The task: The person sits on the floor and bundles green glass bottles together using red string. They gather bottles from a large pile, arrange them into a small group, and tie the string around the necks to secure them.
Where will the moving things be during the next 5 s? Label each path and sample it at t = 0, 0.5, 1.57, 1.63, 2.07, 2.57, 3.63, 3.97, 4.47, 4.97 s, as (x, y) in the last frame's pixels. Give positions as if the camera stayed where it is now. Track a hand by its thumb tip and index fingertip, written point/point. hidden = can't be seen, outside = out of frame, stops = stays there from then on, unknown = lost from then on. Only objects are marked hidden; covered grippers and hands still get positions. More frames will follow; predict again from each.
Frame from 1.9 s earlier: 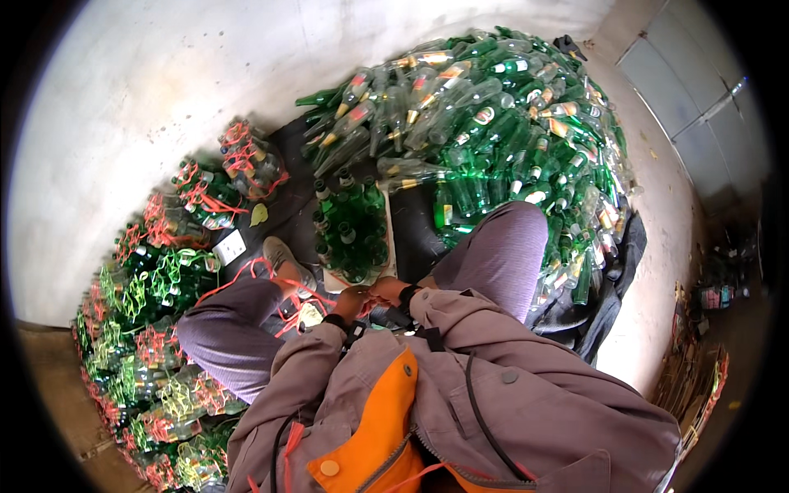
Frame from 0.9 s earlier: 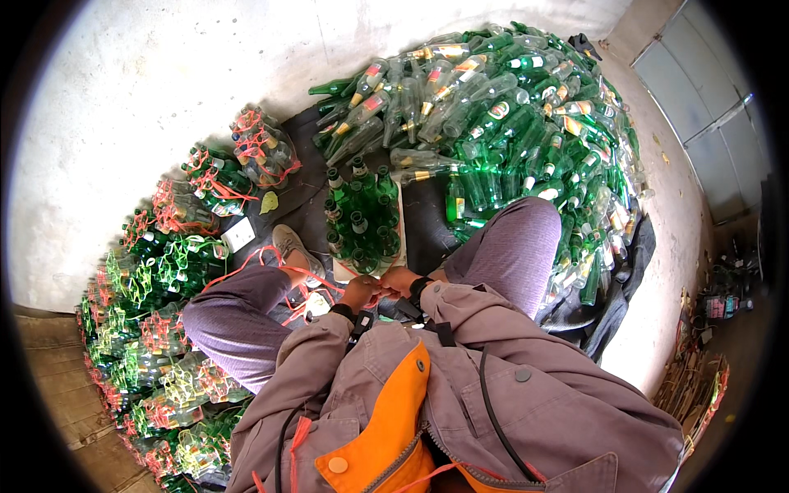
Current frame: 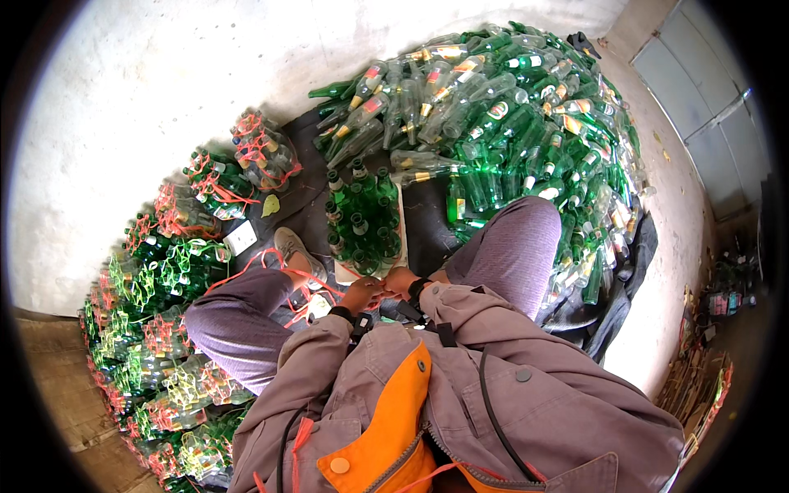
right hand: (385, 293)/(386, 291) (384, 301)/(390, 299) (373, 291)/(380, 293) (373, 292)/(377, 295) (376, 296)/(373, 293) (386, 296)/(391, 296) (381, 301)/(382, 301) (378, 299)/(382, 303) (383, 279)/(384, 285) (388, 272)/(389, 274)

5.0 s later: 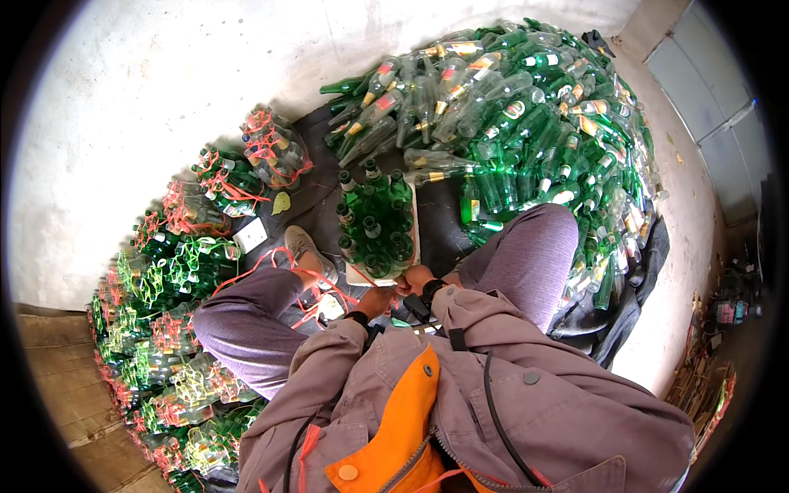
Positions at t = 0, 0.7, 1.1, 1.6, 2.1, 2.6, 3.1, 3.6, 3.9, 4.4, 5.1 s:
red plastic string: (349, 298) (336, 295) (338, 305) (350, 300) (367, 300) (356, 309) (346, 304) (345, 306) (376, 293) (384, 305) (364, 292)
left hand: (394, 302)/(394, 302) (378, 294)/(371, 288) (383, 298)/(379, 300) (401, 303)/(403, 307) (413, 305)/(422, 302) (410, 317)/(411, 314) (401, 326)/(401, 325) (390, 325)/(389, 324) (364, 268)/(364, 269) (362, 265)/(365, 267) (405, 291)/(404, 295)
right hand: (399, 273)/(400, 275) (392, 279)/(396, 285) (398, 280)/(406, 284) (396, 292)/(403, 298) (418, 293)/(422, 296) (409, 294)/(409, 302) (391, 279)/(400, 280) (395, 280)/(394, 286) (397, 276)/(396, 286) (399, 280)/(398, 287) (407, 286)/(406, 284)

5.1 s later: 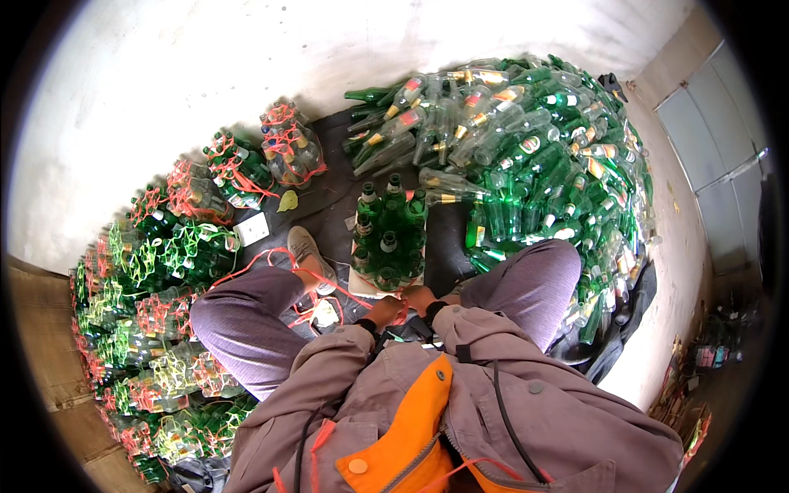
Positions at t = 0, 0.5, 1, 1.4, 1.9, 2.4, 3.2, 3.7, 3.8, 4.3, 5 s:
red plastic string: (362, 303) (343, 295) (331, 299) (326, 299) (328, 302) (330, 301) (320, 301) (323, 295) (320, 294) (355, 285) (380, 284)
left hand: (404, 307)/(402, 311) (402, 308)/(403, 311) (383, 314)/(384, 314) (382, 318)/(377, 317) (381, 316)/(382, 318) (386, 318)/(382, 319) (379, 322)/(380, 320) (375, 317)/(371, 316) (377, 312)/(373, 311) (351, 284)/(352, 284) (390, 264)/(382, 261)
right hand: (405, 302)/(404, 300) (395, 299)/(396, 298) (382, 306)/(381, 303) (377, 295)/(378, 298) (382, 297)/(381, 299) (374, 293)/(379, 303) (373, 301)/(376, 305) (379, 290)/(380, 297) (384, 284)/(383, 292) (388, 295)/(393, 294) (385, 281)/(384, 267)

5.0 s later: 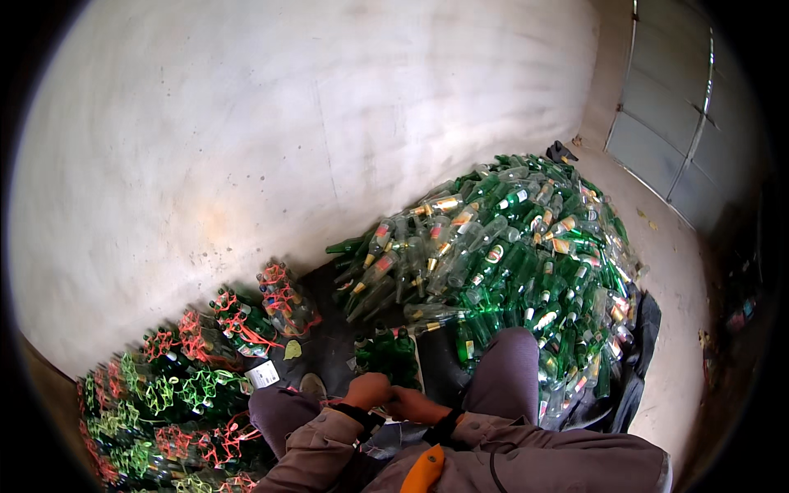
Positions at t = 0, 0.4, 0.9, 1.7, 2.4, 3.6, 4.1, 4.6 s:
red plastic string: (382, 410) (348, 403) (340, 404) (328, 417) (354, 386) (355, 347) (355, 360) (355, 363)
left hand: (387, 393)/(380, 392) (396, 397)/(387, 395) (400, 405)/(398, 399) (374, 412)/(379, 410) (334, 375)/(331, 372) (355, 327)/(351, 322) (367, 317)/(360, 318) (367, 314)/(359, 320)
right hand: (386, 407)/(383, 397) (385, 407)/(382, 397) (385, 412)/(380, 391) (377, 395)/(376, 396) (382, 399)/(384, 400) (385, 310)/(389, 309) (360, 332)/(366, 328) (358, 329)/(364, 326)

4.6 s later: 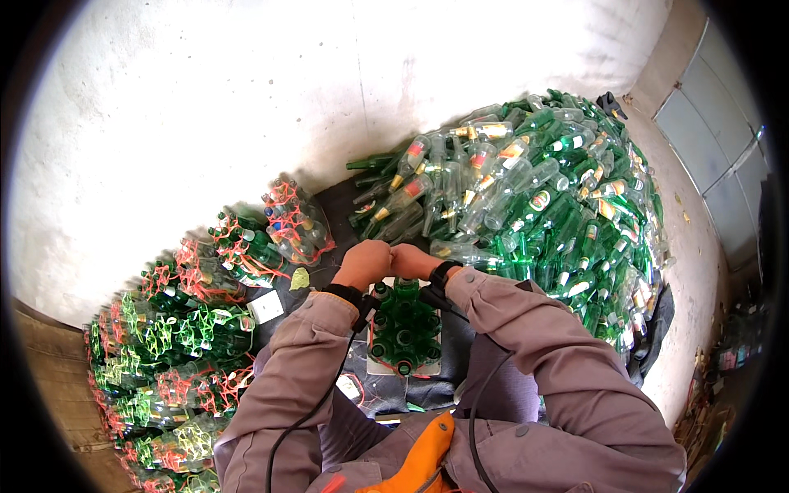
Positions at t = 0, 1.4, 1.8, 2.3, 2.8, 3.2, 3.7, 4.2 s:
red plastic string: (371, 313) (390, 274) (374, 316) (371, 333) (374, 350) (383, 361) (385, 363) (412, 379)
left hand: (392, 257)/(381, 261) (436, 296)/(433, 285) (443, 303)/(440, 297) (446, 330)/(445, 321) (446, 357)/(444, 351) (434, 375)/(433, 370) (431, 378)/(431, 373) (408, 370)/(408, 361)
right hand: (379, 271)/(386, 267) (408, 265)/(405, 267) (421, 271)/(416, 267) (435, 278)/(431, 276) (442, 294)/(444, 291) (440, 325)/(445, 321) (436, 350)/(435, 348) (434, 356)/(432, 355)

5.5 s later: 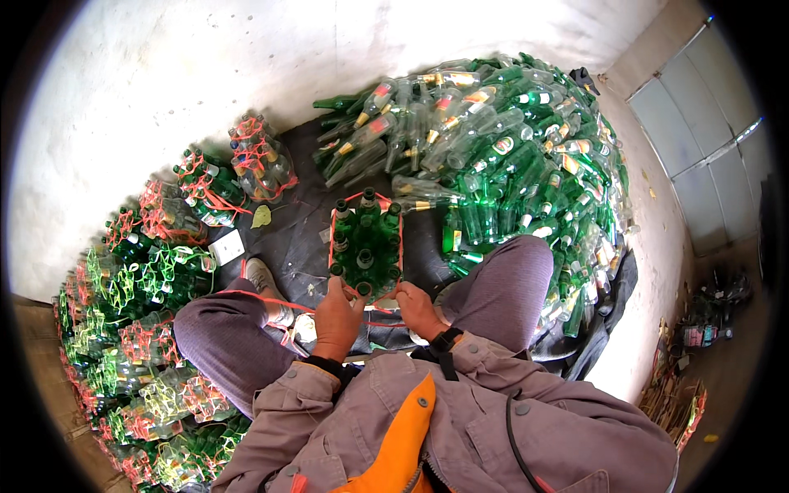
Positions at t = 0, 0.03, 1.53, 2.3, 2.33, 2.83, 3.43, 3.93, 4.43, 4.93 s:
red plastic string: (370, 297) (370, 297) (355, 280) (355, 278) (355, 278) (344, 263) (350, 276) (340, 268) (342, 272) (389, 280)
left hand: (365, 295)/(347, 295) (365, 295)/(346, 294) (380, 293)/(371, 277) (378, 295)/(370, 271) (378, 295)/(371, 271) (385, 294)/(384, 284) (384, 294)/(375, 271) (374, 290)/(367, 282) (381, 289)/(376, 280) (382, 285)/(381, 283)
right hand: (401, 294)/(395, 294) (401, 294)/(395, 295) (392, 307)/(394, 300) (370, 307)/(374, 303) (369, 307)/(373, 303) (358, 291)/(360, 287) (371, 271)/(377, 267) (382, 273)/(386, 272) (389, 284)/(394, 283) (392, 288)/(394, 290)

